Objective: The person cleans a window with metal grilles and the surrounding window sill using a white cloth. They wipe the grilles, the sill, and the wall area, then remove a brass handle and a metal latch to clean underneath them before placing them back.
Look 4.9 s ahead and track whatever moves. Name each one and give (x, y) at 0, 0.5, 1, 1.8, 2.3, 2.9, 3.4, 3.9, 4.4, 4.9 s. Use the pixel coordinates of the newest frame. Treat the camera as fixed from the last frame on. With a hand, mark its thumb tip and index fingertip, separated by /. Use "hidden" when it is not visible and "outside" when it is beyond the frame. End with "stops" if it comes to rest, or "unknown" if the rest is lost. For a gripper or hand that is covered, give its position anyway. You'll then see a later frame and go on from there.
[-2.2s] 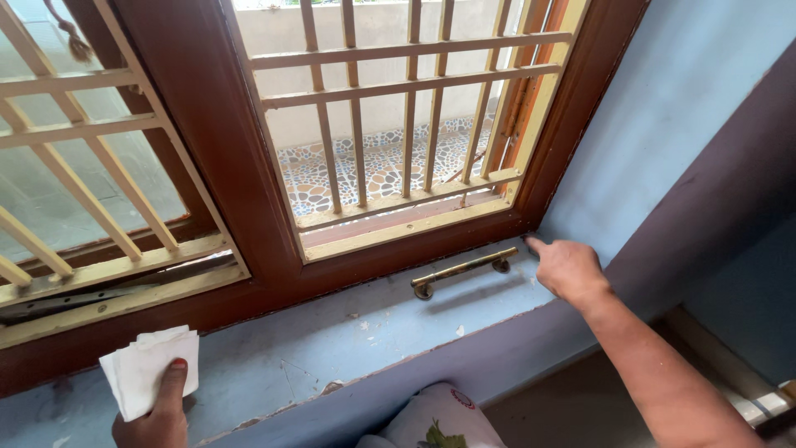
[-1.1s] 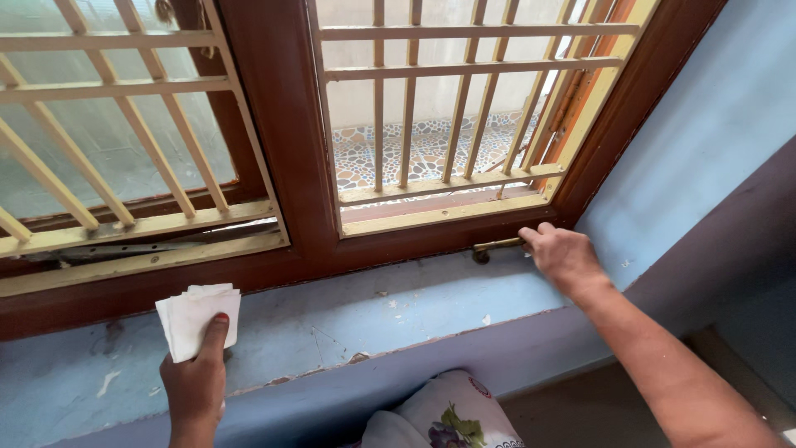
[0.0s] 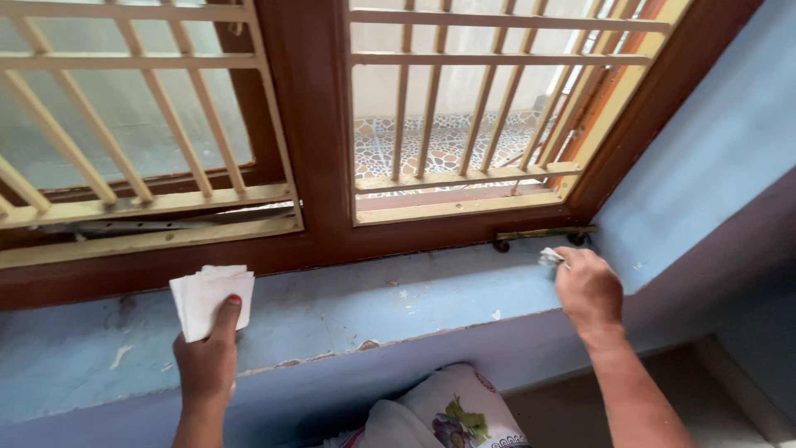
stack of white paper tissues: (210, 299) (202, 299) (483, 255) (554, 284) (554, 284) (554, 284) (554, 284) hidden hidden hidden
crumpled white wiping tissue: (550, 258) (378, 348) (617, 313) (466, 277) (362, 276) (246, 333) (227, 281) (206, 320) (149, 299) (61, 343)
left hand: (232, 302)/(228, 298) (225, 301)/(223, 297) (481, 267)/(485, 239) (420, 421)/(412, 400) (290, 406)/(256, 381) (52, 355)/(73, 319) outside outside/(4, 340) outside outside
right hand: (563, 259)/(558, 247) (398, 351)/(384, 335) (626, 310)/(625, 298) (477, 279)/(475, 269) (366, 284)/(370, 265) (258, 334)/(262, 316) (237, 292)/(232, 277) (217, 321)/(206, 309) (168, 307)/(153, 296) (83, 334)/(63, 330)

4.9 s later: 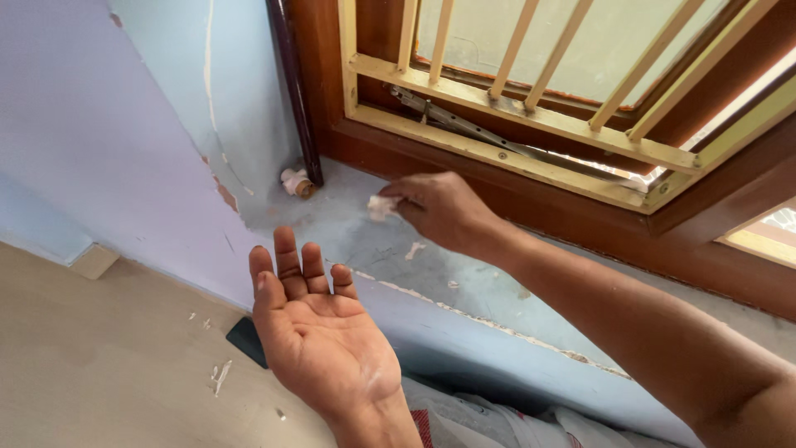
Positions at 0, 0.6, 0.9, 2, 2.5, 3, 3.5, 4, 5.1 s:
crumpled white wiping tissue: (382, 207) (334, 155) hidden hidden (392, 205) (394, 188) (404, 177) (398, 184) (259, 209)
dark brown rod: (296, 92) (296, 92) (296, 92) (296, 92) (243, 227) (251, 295) (309, 201) (221, 327) (135, 320)
white plastic and brass valve fitting: (296, 183) (296, 183) (296, 183) (296, 183) (296, 183) (296, 183) (271, 200) (216, 237) (104, 272)
left hand: (260, 281)/(262, 249) (256, 285)/(262, 254) (258, 287)/(264, 255) (282, 275)/(286, 250) (304, 240)/(230, 219) (265, 254)/(254, 248) (331, 190)/(306, 178) (199, 267)/(224, 254) (81, 300)/(115, 267)
right hand: (401, 208)/(387, 195) (350, 160)/(335, 152) (342, 164)/(341, 163) (339, 167)/(339, 174) (419, 211)/(393, 200) (412, 199)/(400, 183) (423, 191)/(412, 174) (409, 199)/(409, 185) (279, 209)/(268, 208)

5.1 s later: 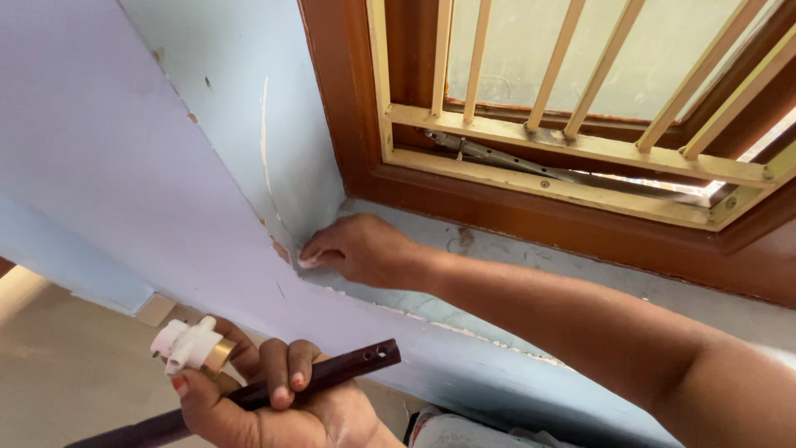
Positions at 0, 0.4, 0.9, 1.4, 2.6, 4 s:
crumpled white wiping tissue: (307, 260) (303, 315) (322, 247) (354, 215) (324, 252) (576, 295)
dark brown rod: (236, 401) (239, 397) (236, 398) (231, 395) (228, 392) (354, 257)
white plastic and brass valve fitting: (193, 346) (199, 341) (195, 341) (204, 330) (221, 320) (381, 233)
left hand: (176, 374)/(199, 338) (182, 367)/(203, 334) (183, 369)/(207, 327) (189, 360)/(213, 318) (204, 348)/(234, 318) (394, 230)/(373, 222)
right hand: (325, 259)/(315, 258) (329, 301)/(309, 304) (337, 244)/(320, 240) (368, 216)/(349, 213) (337, 250)/(321, 257) (601, 303)/(586, 291)

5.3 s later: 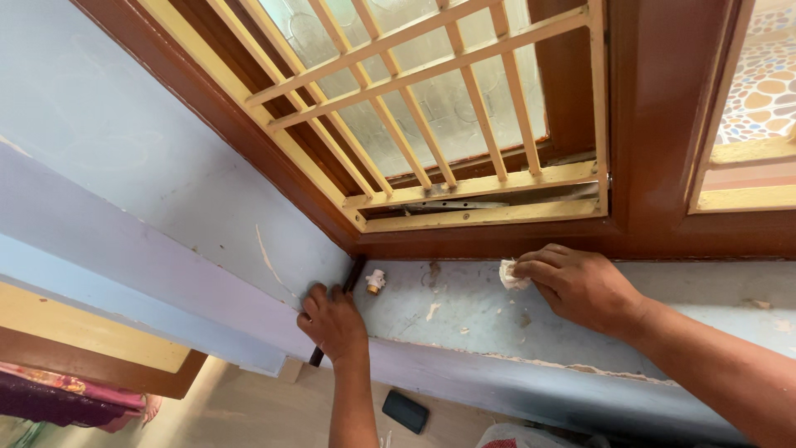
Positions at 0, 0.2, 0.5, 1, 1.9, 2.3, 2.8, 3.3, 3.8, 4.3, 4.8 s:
crumpled white wiping tissue: (511, 274) (511, 275) (508, 268) (517, 264) (503, 292) (535, 255) stops
dark brown rod: (342, 301) (342, 303) (333, 310) (332, 320) stops
left hand: (348, 294)/(339, 298) (342, 300)/(331, 299) (335, 335)/(320, 329) (394, 279)/(363, 269) (375, 283)/(360, 272) (413, 239)/(411, 230) (431, 207)/(432, 203) (428, 205)/(423, 195) (432, 216)/(418, 196) (462, 206)/(418, 205) (462, 208)/(427, 188)
right hand: (532, 280)/(515, 269) (532, 281)/(515, 270) (531, 272)/(514, 259) (539, 270)/(526, 257) (526, 298)/(506, 292) (560, 258)/(543, 248) stops

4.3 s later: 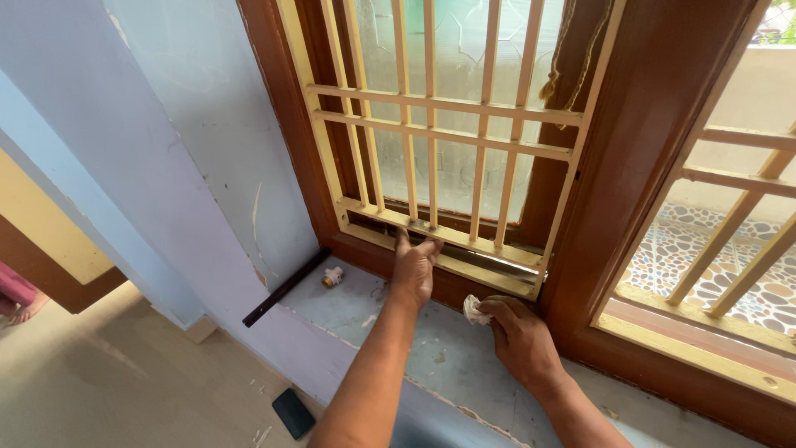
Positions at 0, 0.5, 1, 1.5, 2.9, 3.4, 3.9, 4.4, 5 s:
perforated metal window stay: (445, 250) (452, 252) (446, 245) (439, 243) (420, 242) (411, 241) (418, 233) (386, 231) (360, 243)
wooden window shutter with frosted glass: (445, 112) (445, 112) (452, 95) (447, 111) (445, 87) (452, 72) (450, 71) (449, 75) (444, 82)
left hand: (438, 246)/(403, 229) (436, 248)/(416, 220) (434, 241)/(404, 230) (447, 245)/(440, 226) (466, 242)/(447, 248) (433, 250)/(408, 244) (446, 243)/(417, 234) (407, 233)/(404, 231) (359, 259)/(350, 256)

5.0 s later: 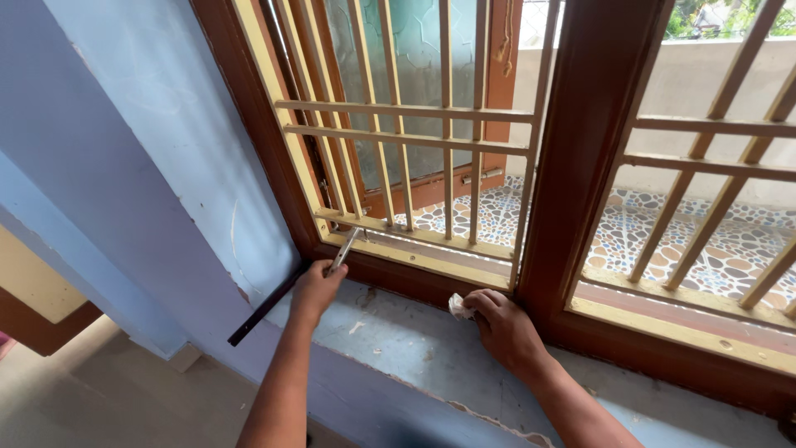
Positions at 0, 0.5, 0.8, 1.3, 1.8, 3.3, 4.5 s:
crumpled white wiping tissue: (460, 305) (447, 301) (392, 283) (377, 261) (378, 312) (445, 358) (485, 348)
wooden window shutter with frosted glass: (408, 100) (407, 121) (406, 157) stops
left hand: (343, 269)/(334, 266) (342, 269)/(337, 277) (339, 279)/(340, 270) (317, 282)/(326, 276) (326, 281)/(325, 277) (337, 282)/(335, 269) (337, 283)/(340, 271)
right hand: (474, 314)/(467, 302) (461, 313)/(454, 300) (403, 294)/(396, 280) (382, 266)/(386, 261) (387, 325)/(379, 317) (462, 355)/(454, 345) (496, 359)/(487, 345)

